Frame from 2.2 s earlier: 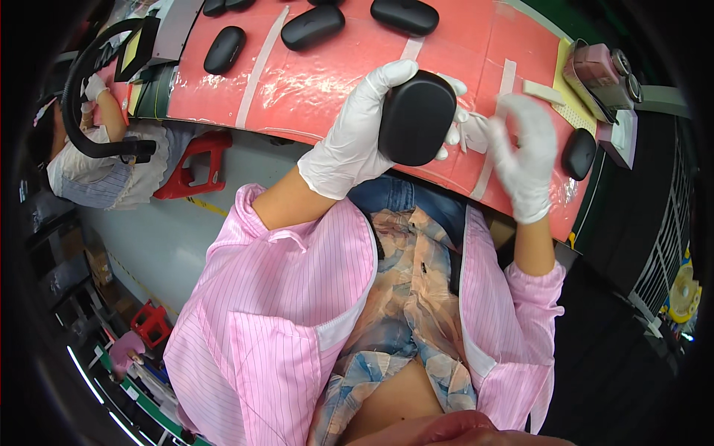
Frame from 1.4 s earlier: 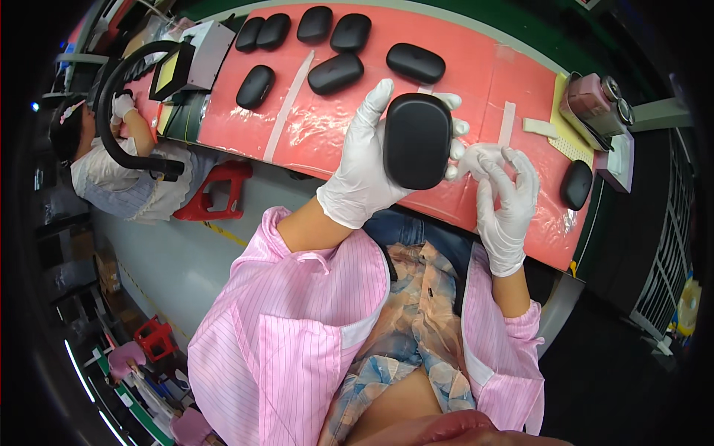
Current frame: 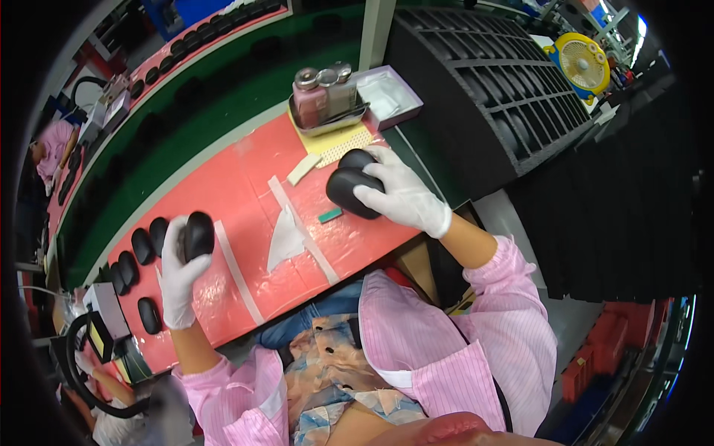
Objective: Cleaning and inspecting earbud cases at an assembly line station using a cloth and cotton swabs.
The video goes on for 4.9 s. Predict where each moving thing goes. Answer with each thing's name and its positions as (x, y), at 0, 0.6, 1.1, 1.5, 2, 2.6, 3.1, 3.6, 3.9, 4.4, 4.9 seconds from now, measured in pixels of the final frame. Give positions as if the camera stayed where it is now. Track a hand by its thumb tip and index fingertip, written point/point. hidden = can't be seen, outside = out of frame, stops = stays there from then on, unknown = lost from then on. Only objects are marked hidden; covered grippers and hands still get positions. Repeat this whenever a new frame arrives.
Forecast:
black earbud case: (199, 236) (210, 263) (248, 278) (243, 294) (248, 287) (258, 285) (263, 282) stops
cream eraser stick: (303, 168) (303, 168) (303, 168) (303, 168) (303, 168) (303, 168) (267, 229) (262, 262) (261, 263) (265, 279) (255, 257)
left hand: (209, 257)/(190, 219) (230, 286)/(194, 242) (269, 304)/(236, 250) (267, 320)/(232, 268) (265, 314)/(236, 268) (240, 286)/(258, 266) (243, 283)/(261, 269) (249, 277)/(260, 264) (248, 279)/(262, 267) (251, 280)/(262, 268) (237, 280)/(261, 271)
right hand: (360, 197)/(365, 176) (539, 118)/(545, 102) (285, 301)/(241, 266) (268, 311)/(234, 279) (275, 311)/(244, 258) (311, 186)/(296, 161) (279, 235)/(268, 231) (270, 262)/(261, 261) (268, 261)/(260, 262) (274, 275)/(265, 274) (266, 257)/(258, 256)

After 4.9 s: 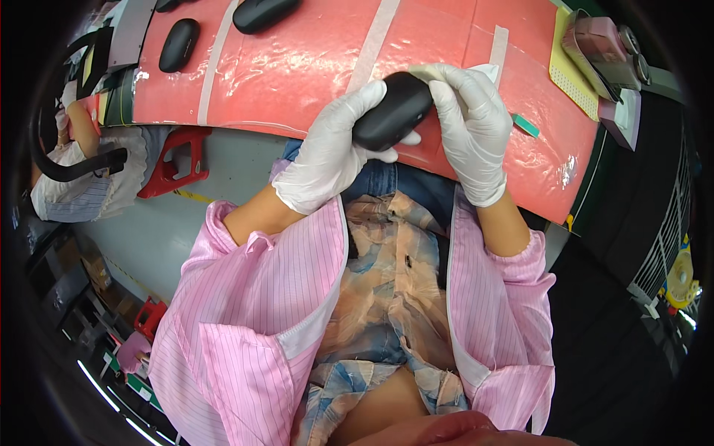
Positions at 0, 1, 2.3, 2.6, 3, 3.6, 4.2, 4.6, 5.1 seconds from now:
black earbud case: (394, 110) (432, 95) (420, 106) (416, 105) (417, 108) (422, 113) (421, 109) (418, 115) (405, 114)
cream eraser stick: (423, 74) (568, 68) (568, 68) (568, 68) (568, 68) (568, 68) (568, 68) (564, 68) (440, 97)
small green polishing block: (524, 125) hidden (486, 137) (474, 123) (461, 125) (470, 124) (539, 96) (551, 101) (551, 101)
left hand: (370, 75)/(403, 91) (427, 146)/(420, 48) (395, 85)/(436, 95) (399, 89)/(432, 97) (403, 89)/(432, 100) (399, 90)/(435, 100) (397, 89)/(426, 95) (402, 93)/(432, 99) (394, 88)/(418, 92)
right hand: (436, 87)/(427, 76) (432, 159)/(477, 65) (491, 145)/(506, 113) (469, 131)/(478, 104) (469, 137)/(471, 112) (469, 136)/(475, 111) (550, 99)/(559, 84) (562, 75)/(567, 68) (456, 109)/(449, 95)

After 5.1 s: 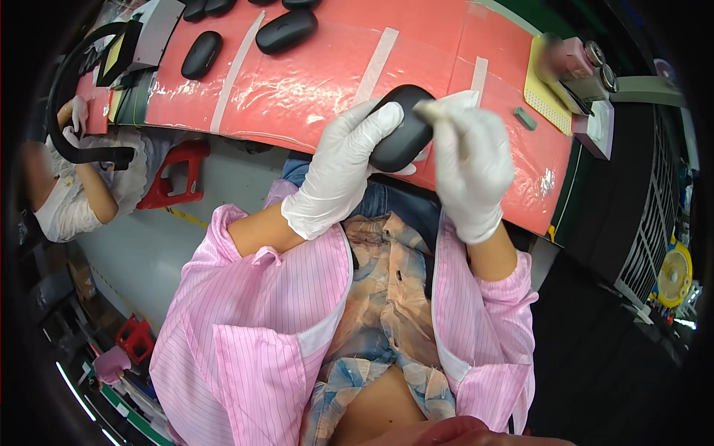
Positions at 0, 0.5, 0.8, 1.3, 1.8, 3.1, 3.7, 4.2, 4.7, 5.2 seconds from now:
black earbud case: (400, 128) (408, 139) (403, 138) (417, 148) (415, 119) (421, 132) (400, 158) (265, 183) (154, 148) (141, 156)
white cleaning cloth: (461, 100) (461, 100) (461, 100) (461, 100) (461, 100) (461, 100) (461, 100) (424, 108) (386, 96) (399, 94)
cream eraser stick: (430, 113) (412, 151) (437, 121) (520, 85) stops
left hand: (393, 104)/(412, 112) (395, 109)/(416, 128) (405, 122)/(412, 115) (409, 109)/(428, 143) (415, 158)/(406, 94) (418, 182)/(412, 113) (383, 115)/(418, 121) (179, 168)/(304, 131) (139, 156)/(151, 141) (151, 144)/(149, 143)
right hand: (443, 124)/(436, 111) (436, 142)/(431, 130) (435, 140)/(431, 129) (507, 103)/(522, 64) (417, 167)/(456, 113) (431, 175)/(449, 156) (539, 197)/(544, 184) (446, 117)/(460, 102) (442, 108)/(434, 91) (452, 118)/(446, 101)

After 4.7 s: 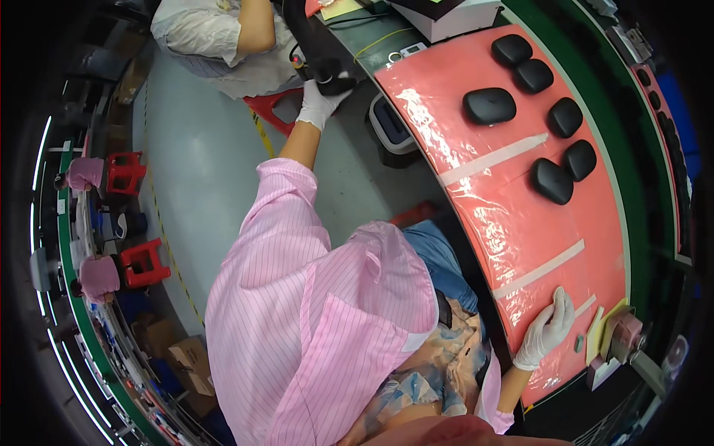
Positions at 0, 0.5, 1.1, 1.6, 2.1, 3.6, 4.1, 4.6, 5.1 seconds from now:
black earbud case: (331, 78) (313, 71) (323, 133) (565, 303) (554, 333) (539, 364) (539, 355) (545, 361) (546, 356)
white cleaning cloth: (558, 295) (562, 301) (641, 343) (600, 367) (565, 386) (554, 412) (580, 396) (582, 398) (595, 388)
left hand: (313, 69)/(334, 70) (331, 72)/(328, 68) (297, 108)/(342, 106) (591, 276)/(601, 267) (570, 332)/(593, 296) (573, 348)/(571, 349) (571, 313)/(567, 341) (580, 327)/(573, 345) (580, 317)/(572, 336)
right hand: (554, 301)/(561, 289) (552, 311)/(560, 299) (638, 343)/(643, 336) (576, 323)/(583, 313) (546, 340)/(548, 333) (541, 368)/(545, 360) (575, 366)/(581, 360) (572, 364)/(578, 359) (577, 359)/(582, 351)

